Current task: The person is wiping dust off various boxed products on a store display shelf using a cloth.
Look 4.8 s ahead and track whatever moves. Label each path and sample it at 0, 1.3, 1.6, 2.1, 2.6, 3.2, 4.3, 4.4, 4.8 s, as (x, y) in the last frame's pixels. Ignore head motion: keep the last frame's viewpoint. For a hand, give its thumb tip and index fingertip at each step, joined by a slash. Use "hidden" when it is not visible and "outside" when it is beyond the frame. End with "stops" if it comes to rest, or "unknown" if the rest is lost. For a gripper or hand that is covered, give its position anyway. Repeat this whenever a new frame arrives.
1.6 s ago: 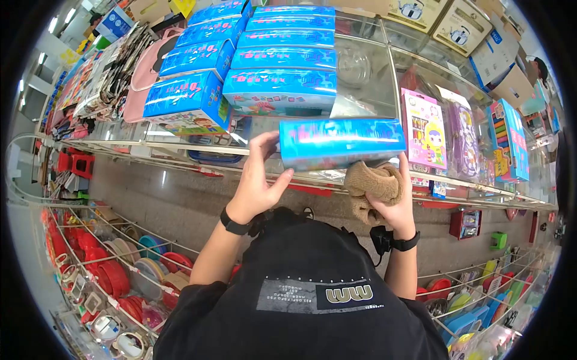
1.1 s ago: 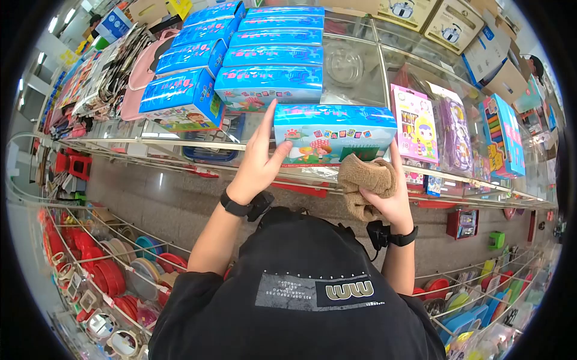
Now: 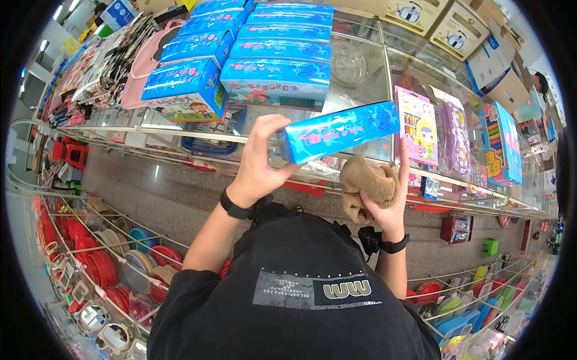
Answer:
blue cartoon-printed stationery box: (341, 132) (368, 161) (370, 161) (381, 155) (396, 153) (379, 164) (297, 128) stops
brown cloth: (368, 187) (385, 236) (386, 237) (394, 247) (381, 236) (396, 238) (346, 179) (343, 179) (325, 182)
left hand: (300, 161)/(286, 119) (338, 220)/(364, 109) (340, 220)/(383, 132) (370, 197)/(383, 124) (390, 182)/(397, 116) (347, 164)/(354, 111) (266, 140)/(247, 102) stops
right hand: (358, 191)/(401, 141) (383, 252)/(385, 174) (384, 250)/(385, 177) (393, 265)/(397, 209) (374, 248)/(379, 205) (396, 255)/(392, 217) (341, 194)/(342, 151) (339, 191)/(338, 148) (327, 198)/(325, 147)

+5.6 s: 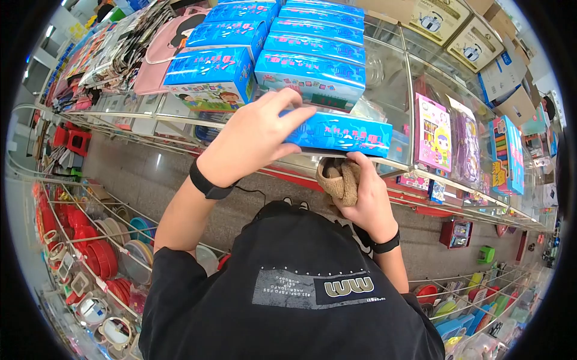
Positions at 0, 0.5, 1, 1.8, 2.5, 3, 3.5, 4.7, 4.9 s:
blue cartoon-printed stationery box: (334, 134) (332, 127) (326, 121) (329, 127) (326, 125) (322, 122) (321, 122) (313, 118) (314, 116)
brown cloth: (339, 181) (334, 179) (330, 176) (327, 176) (323, 174) (272, 162) (275, 162) (270, 173) (270, 175)
left hand: (293, 146)/(313, 109) (291, 134)/(305, 111) (286, 118)/(298, 102) (284, 134)/(304, 100) (275, 123)/(300, 95) (278, 119)/(301, 91) (271, 112)/(297, 93) (260, 113)/(285, 89) (264, 115)/(284, 89)
right hand: (335, 193)/(351, 150) (332, 190)/(345, 148) (327, 185)/(345, 148) (324, 181)/(345, 146) (321, 179)/(340, 148) (281, 174)/(280, 123) (280, 175)/(279, 127) (264, 177)/(282, 118) (263, 177)/(286, 115)

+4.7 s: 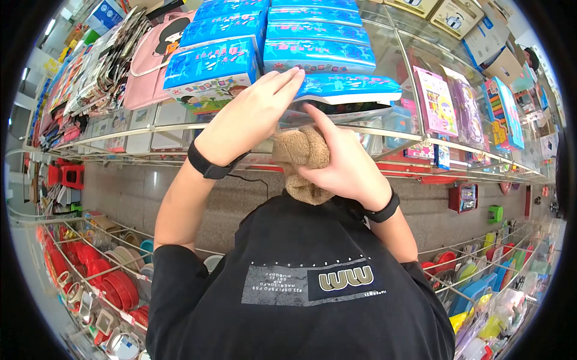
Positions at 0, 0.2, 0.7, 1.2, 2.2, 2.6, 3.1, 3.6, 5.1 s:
brown cloth: (303, 162) (303, 164) (304, 162) (303, 159) (330, 162) (332, 159) (333, 155) (336, 148) (312, 143)
left hand: (281, 102)/(305, 74) (285, 104)/(305, 73) (285, 103)/(300, 73) (298, 114)/(302, 74) (291, 75)/(292, 71) (298, 63)/(295, 64) (298, 72)/(297, 64) (306, 101)/(308, 72) (291, 111)/(313, 79)
right hand: (298, 167)/(306, 103) (297, 167)/(308, 101) (296, 165)/(307, 108) (301, 172)/(306, 111) (329, 174)/(338, 130) (333, 172)/(341, 129) (331, 167)/(340, 122) (336, 160)/(349, 109) (312, 154)/(314, 101)

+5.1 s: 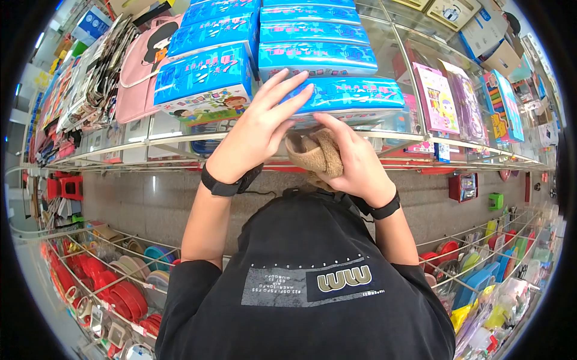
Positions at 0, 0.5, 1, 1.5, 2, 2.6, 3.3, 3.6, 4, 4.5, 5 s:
blue cartoon-printed stationery box: (341, 101) (342, 101) (341, 99) (341, 98) (341, 99) (341, 100) (338, 100) (337, 99) (338, 101) (343, 115) (342, 114)
brown cloth: (315, 155) (314, 154) (313, 151) (313, 151) (314, 152) (314, 150) (356, 151) (365, 148) (396, 149) (414, 125) (407, 121)
left hand: (291, 122)/(313, 88) (289, 107)/(295, 86) (284, 104)/(281, 93) (284, 108)/(284, 98) (282, 106)/(286, 98) (282, 122)/(289, 106) (296, 115)/(296, 99) (302, 120)/(298, 98) (300, 123)/(298, 95) (299, 111)/(289, 80) (317, 159)/(276, 81)
right hand: (315, 165)/(316, 112) (314, 165)/(317, 113) (314, 164)/(316, 111) (315, 164)/(316, 111) (315, 164)/(315, 112) (314, 161)/(316, 109) (356, 157)/(371, 102) (363, 151)/(386, 98) (398, 150)/(417, 108) (414, 128)/(425, 116) (400, 126)/(412, 109)

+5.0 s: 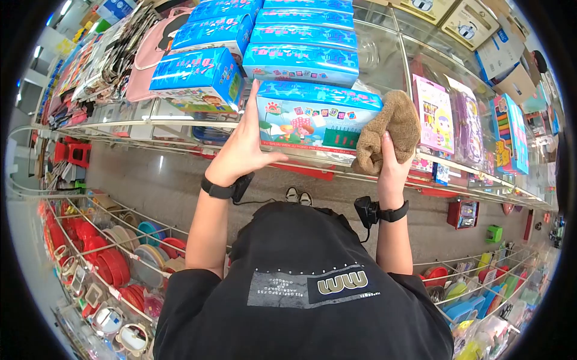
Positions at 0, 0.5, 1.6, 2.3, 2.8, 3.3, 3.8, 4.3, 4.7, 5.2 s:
blue cartoon-printed stationery box: (317, 116) (334, 125) (353, 137) (356, 129) (347, 120) (345, 122) (352, 129) (354, 126) (366, 121) (359, 124)
brown cloth: (389, 131) (400, 139) (406, 129) (347, 157) (423, 147) (409, 137) (415, 134) (399, 126) (310, 168) (393, 132)
left hand: (288, 156)/(254, 79) (301, 157)/(276, 91) (306, 143)/(310, 109) (315, 148)/(307, 115) (311, 140)/(290, 87) (314, 155)/(286, 85) (307, 160)/(304, 100) (321, 162)/(306, 95) (325, 158)/(317, 97) (326, 163)/(305, 92)
right hand: (380, 135)/(398, 120) (382, 146)/(408, 124) (399, 143)/(413, 110) (358, 168)/(352, 142) (415, 153)/(437, 132) (400, 143)/(423, 123) (406, 137)/(426, 119) (387, 140)/(406, 111) (322, 176)/(309, 157) (383, 142)/(403, 117)

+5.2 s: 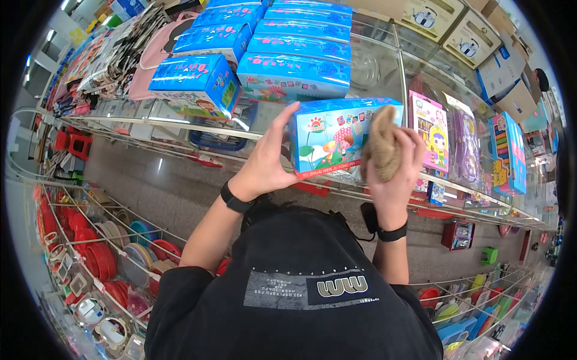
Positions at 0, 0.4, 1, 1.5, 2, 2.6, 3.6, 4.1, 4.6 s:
blue cartoon-printed stationery box: (346, 136) (346, 132) (329, 137) (331, 142) (325, 145) (308, 147) (266, 173) (274, 135) (252, 140)
brown cloth: (381, 146) (298, 181) (397, 151) (414, 156) (409, 160) (394, 167) (237, 158) (225, 200) (378, 150)
left hand: (311, 174)/(293, 101) (311, 167)/(287, 101) (300, 173)/(272, 104) (286, 183)/(258, 95) (286, 174)/(246, 95) (281, 162)/(256, 93) (269, 182)/(264, 107) (264, 179)/(259, 107) (249, 198)/(268, 126)
right hand: (371, 156)/(392, 130) (310, 191)/(299, 169) (393, 161)/(411, 139) (410, 161)/(399, 148) (400, 164)/(391, 151) (370, 183)/(377, 163) (249, 175)/(225, 133) (239, 212)/(212, 179) (368, 159)/(394, 138)

